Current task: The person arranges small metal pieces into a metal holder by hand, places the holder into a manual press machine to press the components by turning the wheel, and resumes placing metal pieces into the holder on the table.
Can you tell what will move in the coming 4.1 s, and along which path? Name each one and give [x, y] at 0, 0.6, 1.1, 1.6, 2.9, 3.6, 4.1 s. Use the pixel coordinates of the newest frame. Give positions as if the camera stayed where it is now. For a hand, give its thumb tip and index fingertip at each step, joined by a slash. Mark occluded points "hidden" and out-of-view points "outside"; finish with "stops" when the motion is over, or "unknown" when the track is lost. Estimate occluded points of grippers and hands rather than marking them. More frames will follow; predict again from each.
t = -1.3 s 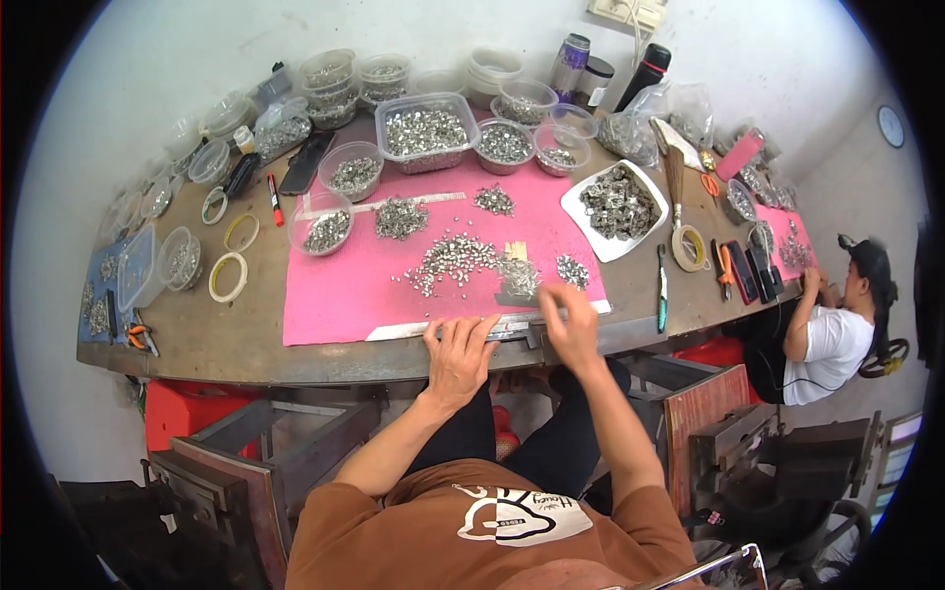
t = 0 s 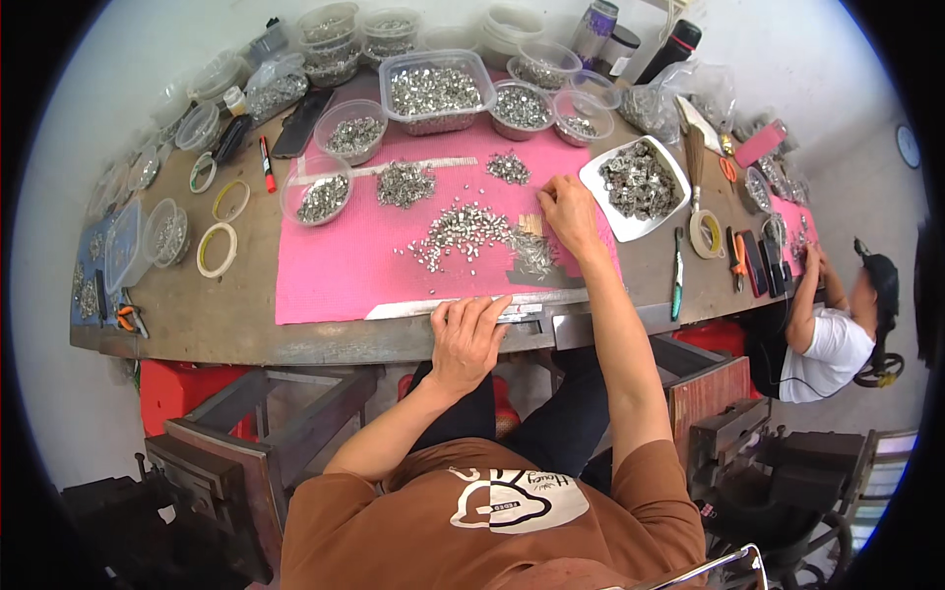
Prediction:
left hand: [503, 328]/[504, 295] [503, 326]/[504, 293] [506, 321]/[503, 285] [502, 325]/[502, 290] [473, 280]/[456, 233] [446, 225]/[434, 195] [435, 215]/[430, 192]
right hand: [539, 193]/[546, 190] [534, 298]/[537, 296] [525, 307]/[530, 303] [525, 323]/[525, 309] [530, 233]/[529, 213] [488, 175]/[513, 149] [474, 184]/[478, 161]

